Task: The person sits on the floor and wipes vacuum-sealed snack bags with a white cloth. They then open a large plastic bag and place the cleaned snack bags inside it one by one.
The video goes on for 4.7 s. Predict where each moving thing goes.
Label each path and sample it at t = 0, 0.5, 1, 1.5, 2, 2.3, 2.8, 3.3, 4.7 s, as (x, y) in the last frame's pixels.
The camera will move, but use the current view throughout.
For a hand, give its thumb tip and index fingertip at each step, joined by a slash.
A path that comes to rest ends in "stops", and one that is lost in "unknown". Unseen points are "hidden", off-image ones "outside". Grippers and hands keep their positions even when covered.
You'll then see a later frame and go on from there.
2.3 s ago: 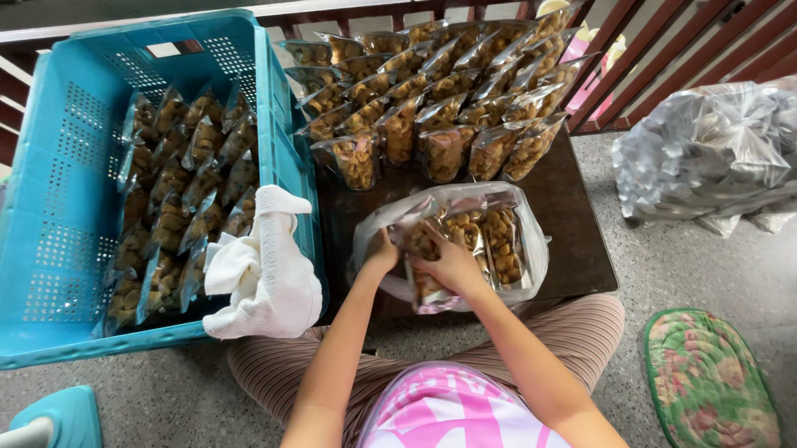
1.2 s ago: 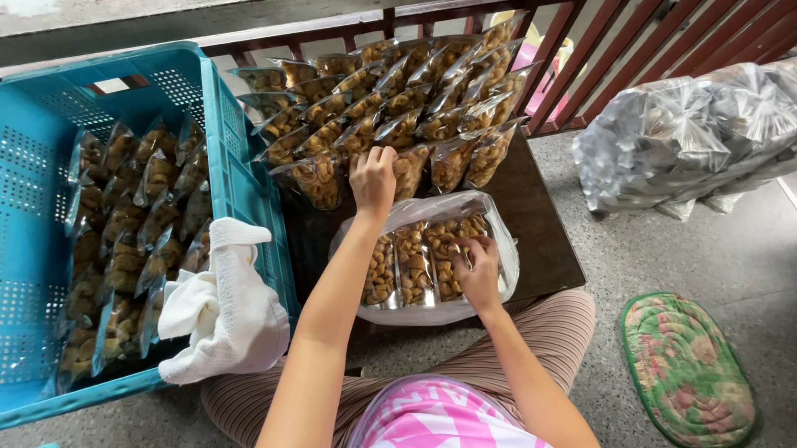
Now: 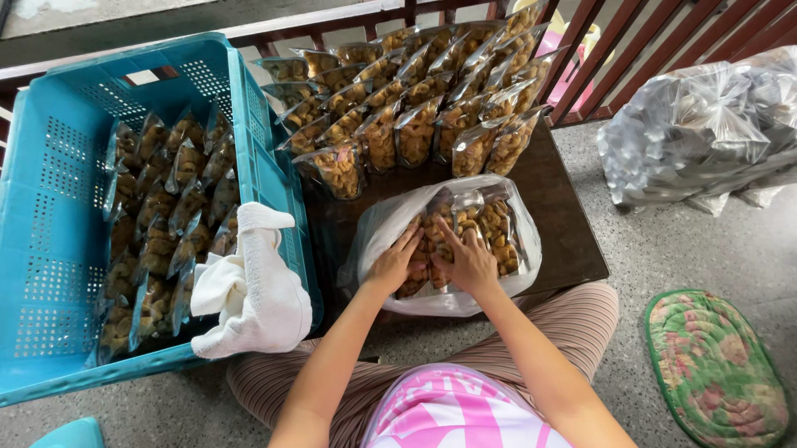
large translucent plastic bag: (446, 246) (446, 246) (454, 237) (452, 229) (448, 231) (449, 227) (449, 228) (446, 227) (445, 215)
clear snack pouch: (416, 264) (414, 263) (406, 250) stops
left hand: (421, 264)/(421, 227) (434, 253)/(423, 224) (514, 262)/(520, 232) (485, 276)/(501, 252) (460, 271)/(483, 251) (470, 267)/(485, 244) (464, 260)/(481, 249) (459, 281)/(486, 250) (458, 236)/(468, 233)
right hand: (433, 259)/(439, 217) (449, 239)/(459, 213) (530, 232)/(530, 230) (544, 221)/(545, 213) (531, 233)/(530, 239) (536, 264)/(517, 287) (525, 268)/(516, 284) (528, 206)/(523, 204) (495, 224)/(510, 187)

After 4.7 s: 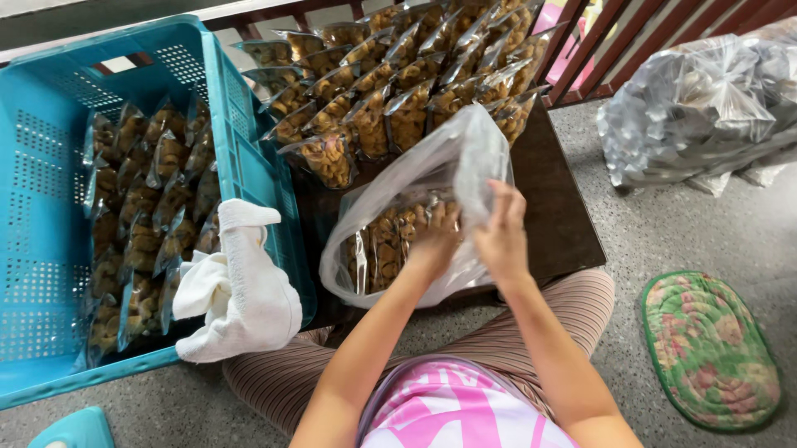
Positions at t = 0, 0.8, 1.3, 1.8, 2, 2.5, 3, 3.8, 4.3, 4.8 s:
large translucent plastic bag: (421, 218) (445, 246) (438, 243) (433, 245) (436, 243) (426, 247) (432, 237) (432, 238) (423, 227) (430, 226)
left hand: (441, 234)/(452, 231) (319, 192)/(331, 184) (347, 259)/(352, 258) (306, 259)/(334, 257) (336, 275)/(334, 277) (341, 256)/(312, 248) (355, 166)/(355, 169) (329, 223)/(336, 223) (320, 212)/(333, 218) (337, 242)/(330, 240)
right hand: (477, 222)/(491, 183) (570, 221)/(548, 216) (537, 235)/(529, 241) (546, 238)/(527, 235) (551, 240)/(541, 238) (539, 235)/(555, 214) (509, 160)/(490, 179) (352, 224)/(365, 211) (362, 212)/(364, 207) (378, 203)/(379, 202)

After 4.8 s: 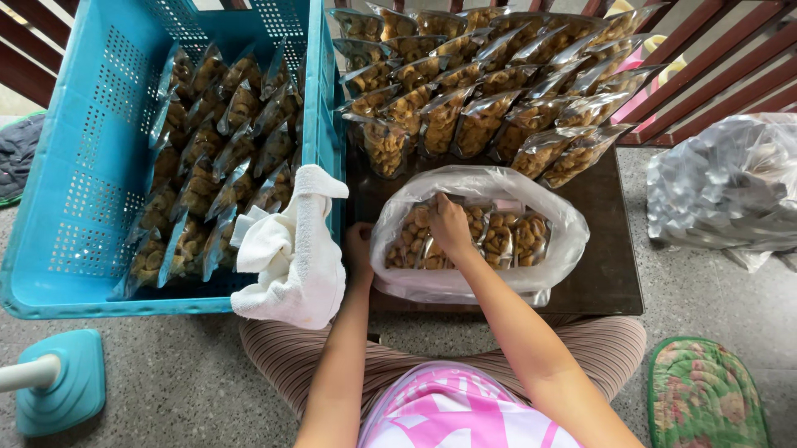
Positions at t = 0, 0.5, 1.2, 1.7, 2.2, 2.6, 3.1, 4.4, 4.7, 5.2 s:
large translucent plastic bag: (476, 236) (468, 242) (474, 241) (472, 246) (471, 248) (473, 245) (474, 242) (472, 255) stops
left hand: (381, 231)/(373, 227) (383, 224)/(380, 215) (385, 209)/(382, 202) (365, 238)/(362, 217) (370, 281)/(372, 307) (378, 286)/(383, 305) (372, 249)/(352, 235) (368, 205)/(370, 196) (349, 207)/(361, 207) (360, 261)/(369, 257)
right hand: (435, 202)/(436, 202) (416, 212)/(420, 215) (416, 216)/(421, 205) (397, 296)/(402, 242) (396, 298)/(401, 244) (396, 291)/(402, 241) (405, 287)/(398, 237) (589, 236)/(573, 230) (593, 236)/(574, 236) (578, 274)/(566, 267)

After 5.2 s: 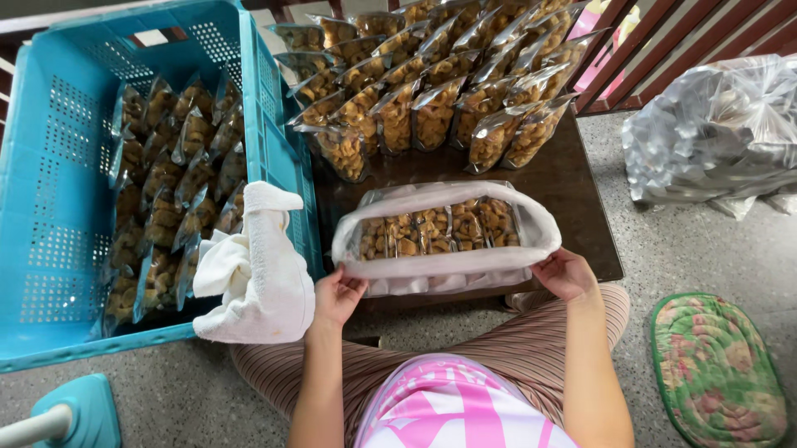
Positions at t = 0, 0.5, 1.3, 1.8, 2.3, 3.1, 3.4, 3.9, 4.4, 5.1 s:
clear snack pouch: (534, 133) (534, 133) (534, 133) (534, 133) (534, 133) (534, 133) (534, 133) (534, 133) (534, 133) (564, 163)
left hand: (338, 264)/(347, 259) (438, 243)/(439, 229) (504, 264)/(509, 219) (502, 257)/(503, 220) (493, 273)/(508, 240) (345, 207)/(349, 224) (340, 236)/(342, 246) (328, 219)/(326, 246) (328, 230)/(340, 242) (413, 217)/(408, 183)
right hand: (554, 244)/(542, 238) (550, 250)/(542, 251) (519, 198)/(507, 201) (502, 187)/(498, 180) (523, 175)/(515, 169) (549, 201)/(545, 210) (560, 211)/(553, 218) (571, 213)/(556, 217) (557, 203)/(552, 203) (613, 142)/(614, 144)

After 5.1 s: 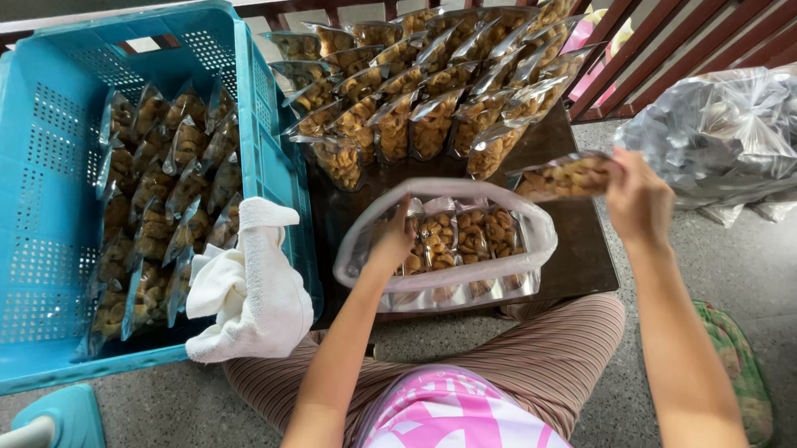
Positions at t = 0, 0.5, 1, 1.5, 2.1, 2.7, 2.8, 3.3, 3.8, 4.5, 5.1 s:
clear snack pouch: (563, 178) (475, 239) (403, 239) (402, 247) stops
clear snack pouch: (493, 149) (493, 149) (493, 149) (501, 153) (488, 243) (443, 251) (444, 249) (445, 249) (448, 249) (440, 241) (440, 241)
clear snack pouch: (529, 103) (529, 103) (529, 103) (529, 103) (529, 103) (529, 103) (529, 103) (529, 148) (525, 233) (479, 243) (477, 239)
left hand: (409, 228)/(405, 193) (408, 283)/(402, 269) (442, 249)/(429, 227) (425, 253)/(422, 235) (432, 251)/(423, 225) (451, 250)/(458, 235) (458, 247)/(460, 234) (467, 252)/(462, 232) (469, 248)/(463, 227) (489, 262)/(493, 237) (480, 243)/(474, 229)
right hand: (613, 160)/(615, 162) (529, 240)/(530, 232) (421, 305)/(429, 276) (521, 131)/(516, 131) (549, 257)/(555, 256) (500, 265)/(497, 262) (521, 204)/(524, 190) (567, 136)/(566, 128) (572, 256)/(577, 263) (530, 223)/(532, 222) (348, 165)/(346, 154)

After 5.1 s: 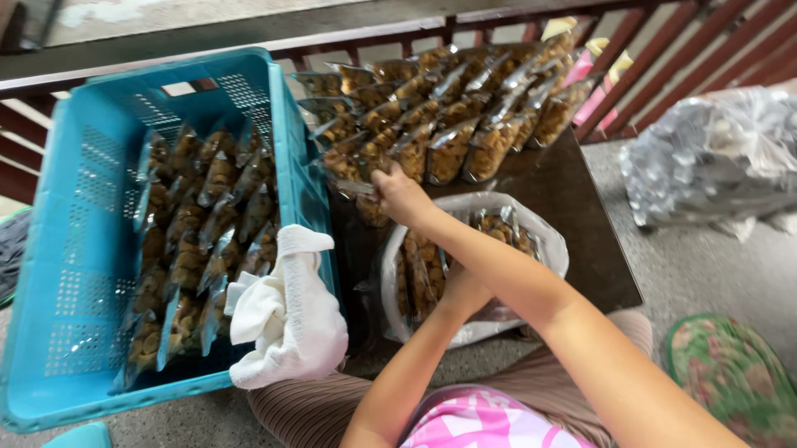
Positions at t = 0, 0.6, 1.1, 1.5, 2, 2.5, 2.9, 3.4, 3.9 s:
clear snack pouch: (367, 203) (589, 262) (550, 252) (551, 241) (551, 241) (538, 242) (531, 240) (525, 251) (525, 251)
clear snack pouch: (344, 159) (344, 159) (344, 159) (344, 159) (344, 159) (344, 159) (344, 159) (344, 159) (352, 184)
left hand: (507, 270)/(500, 256) (510, 278)/(510, 253) (503, 203)/(502, 192) (514, 191)/(517, 189) (559, 306)/(580, 270) (559, 298)/(572, 277) (562, 297)/(577, 272) (443, 208)/(450, 189) (343, 167)/(341, 171)
right hand: (379, 195)/(377, 185) (597, 302)/(619, 290) (553, 307)/(565, 290) (552, 303)/(561, 274) (579, 300)/(553, 286) (526, 301)/(532, 300) (563, 305)/(563, 313) (582, 273)/(572, 265) (577, 263)/(587, 241)

